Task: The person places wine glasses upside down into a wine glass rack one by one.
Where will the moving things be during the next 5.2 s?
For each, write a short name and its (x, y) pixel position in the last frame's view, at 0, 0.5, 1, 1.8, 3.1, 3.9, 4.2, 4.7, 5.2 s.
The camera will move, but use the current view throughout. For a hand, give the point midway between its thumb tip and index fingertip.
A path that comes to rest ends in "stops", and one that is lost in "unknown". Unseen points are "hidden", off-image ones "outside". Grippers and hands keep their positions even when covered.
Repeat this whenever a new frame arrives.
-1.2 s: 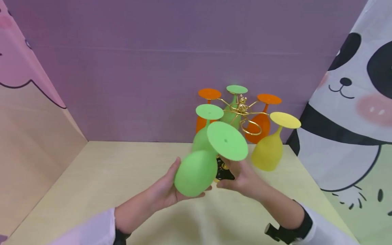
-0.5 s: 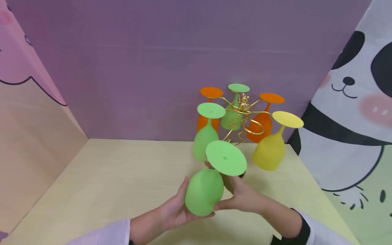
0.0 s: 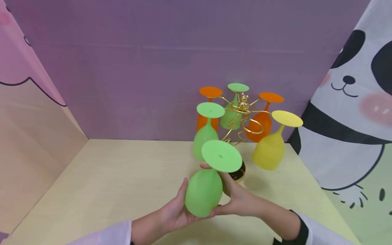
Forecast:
green plastic wine glass: (207, 184) (206, 186) (206, 183) (208, 169) (225, 145) (231, 143) (234, 143) (238, 144) (240, 148)
left hand: (197, 179) (199, 183) (198, 181) (192, 168) (123, 139) (127, 149) (130, 154) (138, 163) unknown
right hand: (209, 187) (208, 189) (208, 185) (212, 170) (228, 146) (235, 143) (236, 145) (240, 146) (242, 150)

